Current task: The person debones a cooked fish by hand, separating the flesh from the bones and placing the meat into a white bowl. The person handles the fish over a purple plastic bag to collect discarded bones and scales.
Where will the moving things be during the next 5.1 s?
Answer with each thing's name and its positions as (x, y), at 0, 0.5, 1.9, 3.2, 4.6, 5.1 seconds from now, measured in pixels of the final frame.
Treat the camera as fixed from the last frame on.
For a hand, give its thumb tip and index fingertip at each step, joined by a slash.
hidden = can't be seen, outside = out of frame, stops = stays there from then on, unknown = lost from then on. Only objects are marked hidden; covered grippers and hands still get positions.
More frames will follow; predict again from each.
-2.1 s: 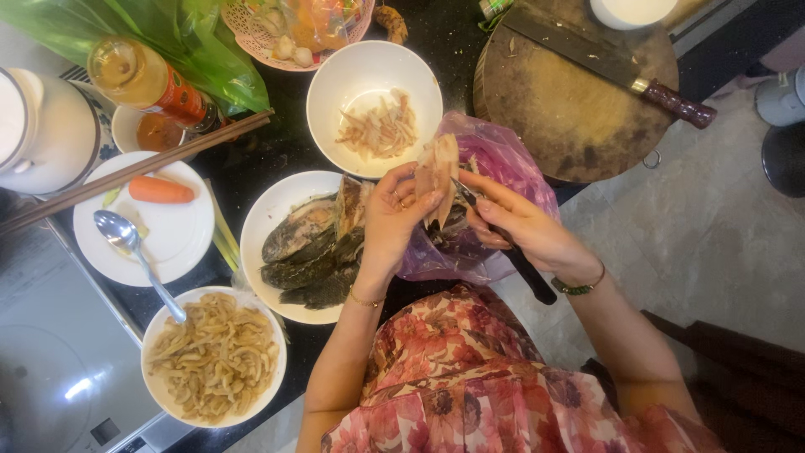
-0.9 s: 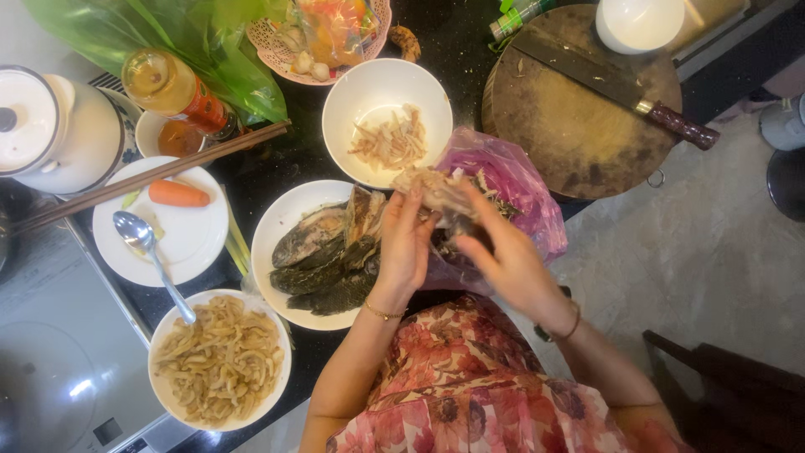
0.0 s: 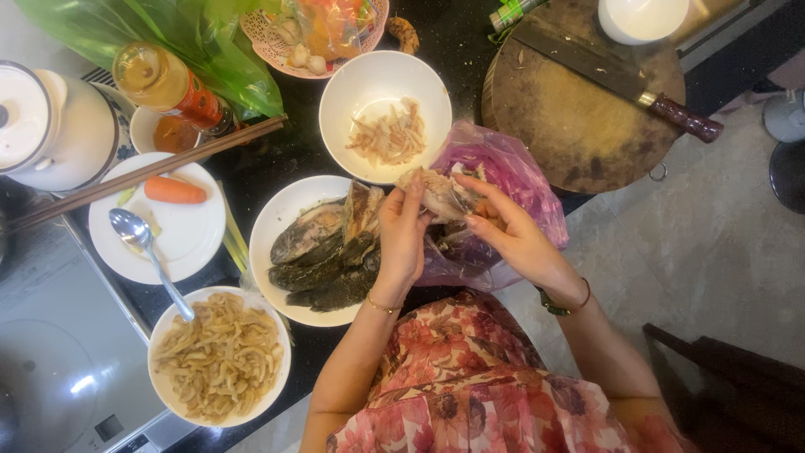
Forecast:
small black-handled knife: (478, 211) (472, 216) (459, 218) (452, 212) (463, 213) (499, 207)
left hand: (413, 185)/(431, 178) (408, 184)/(434, 188) (422, 193)/(433, 178) (417, 195)/(430, 191) (417, 191)/(430, 193) (430, 191)/(436, 182)
right hand: (469, 223)/(459, 180) (458, 222)/(460, 173) (446, 219)/(446, 175) (449, 220)/(446, 186) (454, 218)/(451, 179) (502, 212)/(508, 187)

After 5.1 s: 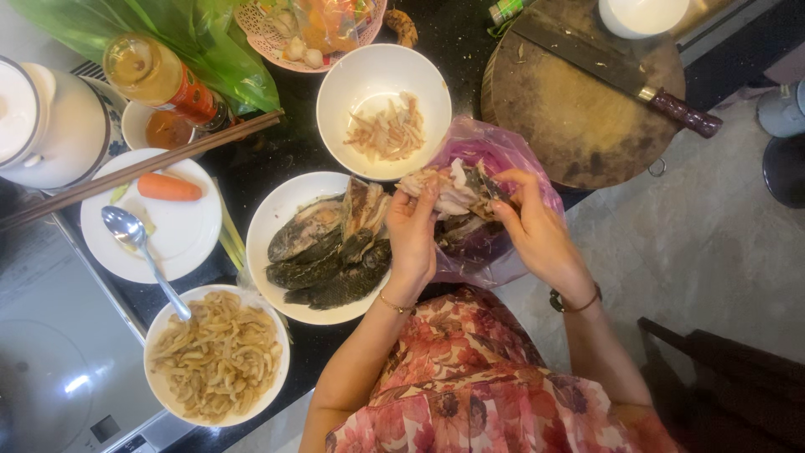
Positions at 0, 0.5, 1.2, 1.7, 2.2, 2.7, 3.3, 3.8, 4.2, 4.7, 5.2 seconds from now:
pale piece of cooked fish flesh: (439, 193) (439, 187) (438, 185) (441, 196) (441, 194) (442, 191) (426, 180) (427, 181) (425, 184) (418, 185) (411, 176)
small black-handled knife: (499, 201) (480, 218) (474, 213) (488, 207) (489, 209) (496, 206) (506, 248) (499, 250) (502, 243) (500, 240) (495, 239)
left hand: (430, 185)/(437, 176) (424, 182)/(433, 181) (429, 190)/(432, 187) (439, 187)/(438, 175) (427, 183)/(441, 180) (439, 183)/(438, 166) (407, 174)/(410, 158) (387, 172)/(412, 158) (412, 178)/(422, 170) (407, 175)/(413, 168) (407, 181)/(402, 158)
right hand: (502, 206)/(508, 181) (468, 224)/(472, 175) (463, 217)/(465, 172) (486, 217)/(486, 169) (485, 220)/(482, 175) (496, 212)/(491, 171) (497, 206)/(469, 184) (490, 210)/(463, 187) (496, 209)/(478, 178) (492, 210)/(473, 177) (484, 208)/(465, 178)

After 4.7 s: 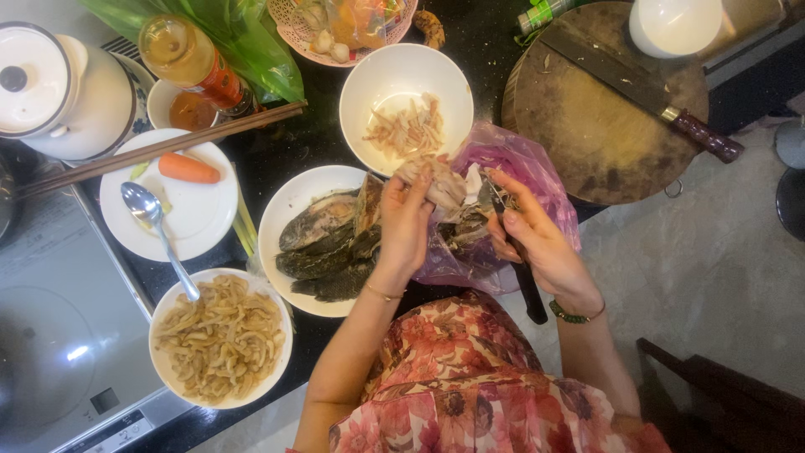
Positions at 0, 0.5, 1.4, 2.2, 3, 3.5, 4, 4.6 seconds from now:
pale piece of cooked fish flesh: (435, 182) (429, 173) (425, 146) (411, 123) (399, 113) stops
small black-handled knife: (513, 243) (508, 241) (494, 256) (523, 256) (506, 224) (492, 227) hidden hidden
left hand: (425, 171)/(431, 165) (425, 177)/(420, 154) (413, 148)/(418, 131) (414, 131)/(417, 117) (415, 134)/(470, 117) (429, 158)/(478, 125) (418, 169)/(470, 132) (382, 155)/(448, 123)
right hand: (508, 212)/(491, 178) (501, 210)/(483, 179) (480, 221)/(462, 189) (513, 217)/(495, 186) (503, 234)/(492, 205) (491, 234)/(505, 200) (526, 195)/(537, 175) (503, 219)/(512, 196)

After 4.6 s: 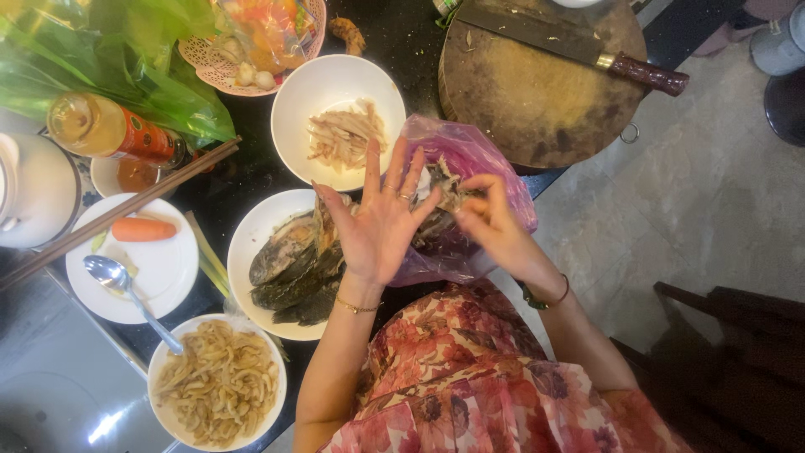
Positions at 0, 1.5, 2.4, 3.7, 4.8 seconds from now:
small black-handled knife: hidden hidden hidden (451, 229) (462, 277)
left hand: (312, 186)/(377, 136) (309, 195)/(378, 139) (317, 210)/(345, 173) (323, 275)/(285, 263) (332, 255)/(316, 244)
right hand: (459, 214)/(463, 188) (461, 212)/(466, 195) (466, 211)/(461, 178) (446, 232)/(453, 211) (431, 252)/(413, 223)

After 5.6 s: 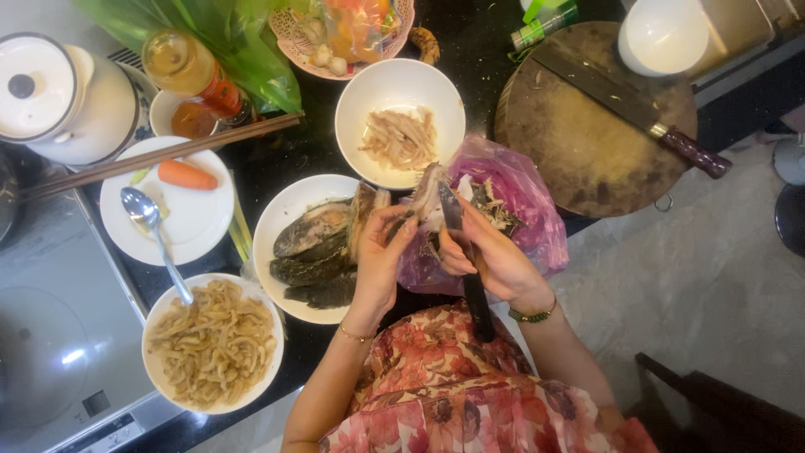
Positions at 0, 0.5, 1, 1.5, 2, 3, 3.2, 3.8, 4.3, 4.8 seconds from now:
small black-handled knife: (467, 262) (490, 263) (421, 217) (411, 214) (413, 212) (413, 211) (411, 213) (410, 204) (480, 238) (400, 206)
fish piece with dark tail fin: (421, 200) (429, 210) (386, 190) (376, 193) (377, 193) (374, 188) (373, 187) (376, 189) (372, 188) (365, 180)
left hand: (411, 225)/(408, 211) (414, 222)/(419, 189) (371, 202)/(366, 181) (364, 202)/(366, 183) (367, 202)/(369, 179) (370, 201)/(373, 180) (368, 199)/(370, 179) (368, 196)/(371, 176) (354, 193)/(361, 178) (356, 191)/(366, 178)
right hand: (464, 216)/(439, 185) (463, 230)/(439, 207) (412, 227)/(401, 178) (413, 226)/(395, 185) (410, 222)/(392, 182) (400, 223)/(389, 174) (395, 218)/(387, 174) (402, 208)/(391, 177) (414, 172)/(414, 131) (372, 210)/(355, 163)

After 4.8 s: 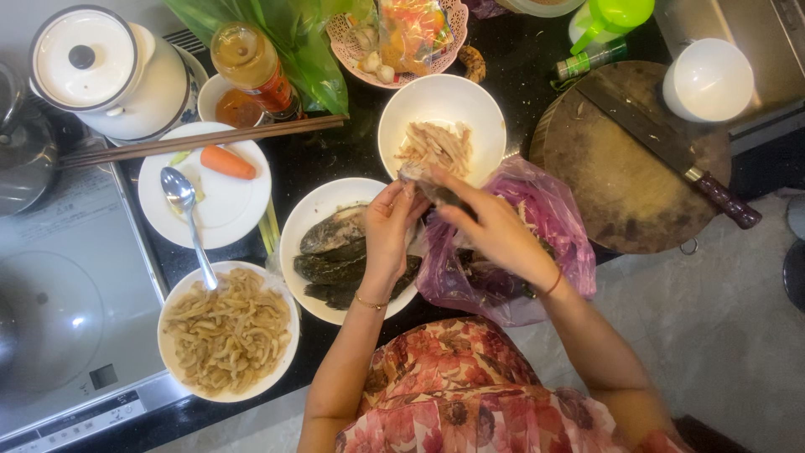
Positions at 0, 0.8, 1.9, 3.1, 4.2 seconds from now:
small black-handled knife: (460, 209) (458, 211) (494, 233) (507, 250) (497, 241)
fish piece with dark tail fin: (425, 180) (428, 185) (430, 183) (457, 177) (452, 195)
left hand: (410, 189)/(421, 179) (416, 191)/(425, 179) (407, 188)/(415, 181) (433, 209)/(437, 179) (444, 202)/(461, 201)
right hand: (432, 209)/(425, 161) (435, 211)/(430, 165) (475, 184)/(461, 155) (502, 204)/(467, 201) (478, 244)/(479, 196)

